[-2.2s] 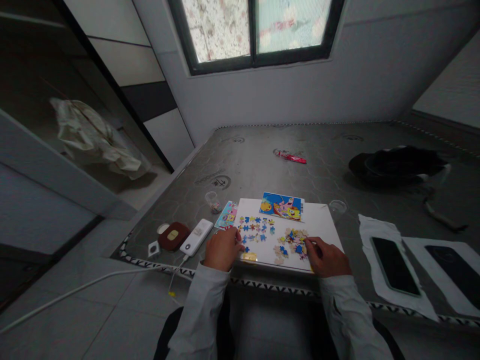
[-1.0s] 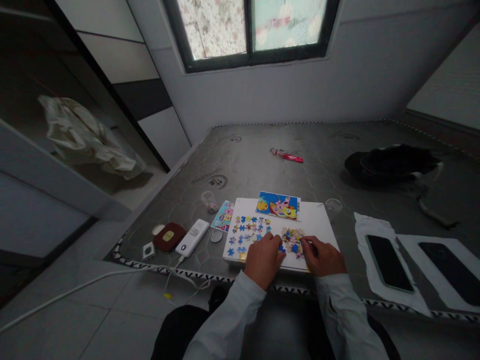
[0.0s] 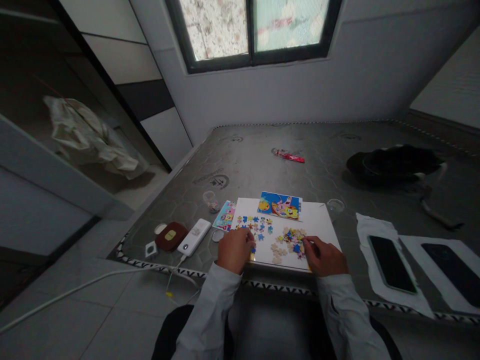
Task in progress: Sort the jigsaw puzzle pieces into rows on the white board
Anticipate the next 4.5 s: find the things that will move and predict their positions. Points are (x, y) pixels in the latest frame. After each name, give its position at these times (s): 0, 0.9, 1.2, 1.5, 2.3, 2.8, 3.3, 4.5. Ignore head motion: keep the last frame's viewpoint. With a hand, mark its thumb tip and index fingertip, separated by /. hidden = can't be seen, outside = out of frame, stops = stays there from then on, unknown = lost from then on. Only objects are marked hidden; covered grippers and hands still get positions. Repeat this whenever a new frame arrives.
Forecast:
small multicolored jigsaw piece: hidden hidden hidden hidden (276, 247) (265, 243) hidden hidden
left hand: (253, 244)/(252, 242) (274, 249)/(274, 246) (274, 248)/(272, 245) (270, 245)/(271, 243) (276, 251)/(275, 244) (265, 243)/(265, 241) (274, 252)/(273, 246) (259, 255)/(262, 254)

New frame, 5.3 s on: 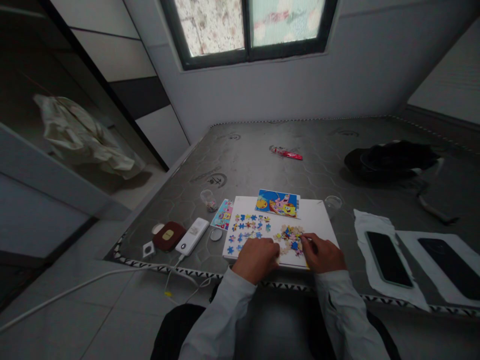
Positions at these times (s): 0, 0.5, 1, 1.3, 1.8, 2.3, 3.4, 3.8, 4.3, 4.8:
small multicolored jigsaw piece: (278, 255) (273, 250) (267, 248) (266, 247) hidden hidden hidden hidden hidden hidden
left hand: (276, 264)/(276, 258) (273, 250)/(272, 249) (266, 248)/(270, 248) (265, 246)/(269, 245) (281, 241)/(277, 237) (280, 242)/(278, 238) (275, 240)/(273, 238) (281, 243)/(278, 242) (272, 244)/(273, 243) (287, 257)/(281, 248)

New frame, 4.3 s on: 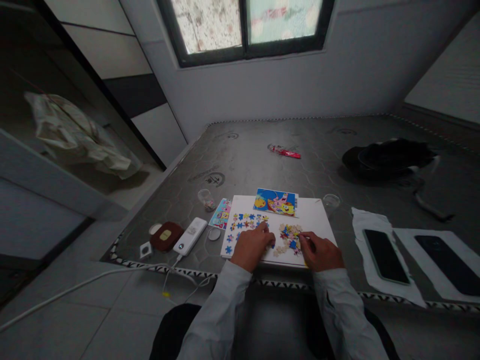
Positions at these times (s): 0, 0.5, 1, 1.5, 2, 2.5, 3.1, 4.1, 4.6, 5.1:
pale blue patterned jigsaw piece: hidden hidden (284, 241) (273, 217) (270, 217) (267, 218) (272, 218) hidden hidden hidden
small patterned jigsaw piece: hidden hidden hidden hidden hidden hidden hidden (283, 229) (277, 223) (274, 225)
left hand: (270, 243)/(271, 242) (285, 256)/(279, 247) (286, 244)/(283, 242) (274, 221)/(273, 216) (269, 219)/(270, 213) (272, 221)/(267, 215) (277, 220)/(276, 213) (282, 229)/(282, 227) (274, 221)/(277, 221) (276, 225)/(275, 223)

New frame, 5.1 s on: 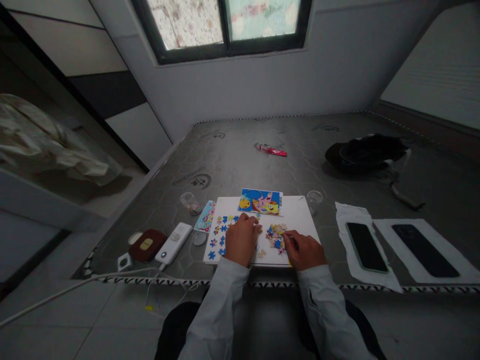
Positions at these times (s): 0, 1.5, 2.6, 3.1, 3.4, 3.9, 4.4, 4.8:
pink and yellow jigsaw piece: hidden (268, 232) (267, 232) (268, 231) (266, 225) (260, 216) hidden hidden
left hand: (259, 226)/(258, 224) (269, 233)/(266, 232) (266, 234)/(267, 231) (267, 234)/(267, 233) (264, 224)/(266, 225) (262, 221)/(263, 215) (267, 229)/(272, 226) (263, 230)/(267, 229)

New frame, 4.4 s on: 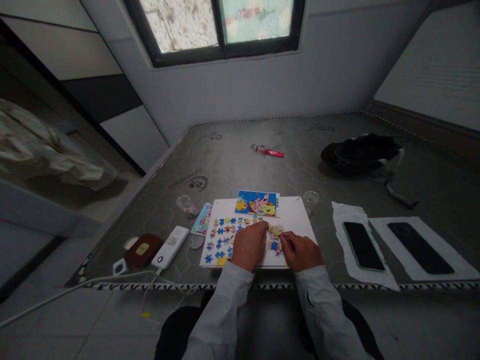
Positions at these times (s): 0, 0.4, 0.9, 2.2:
left hand: (264, 231)/(269, 228) (260, 232)/(264, 230) (255, 248)/(265, 230) (262, 253)/(263, 256)

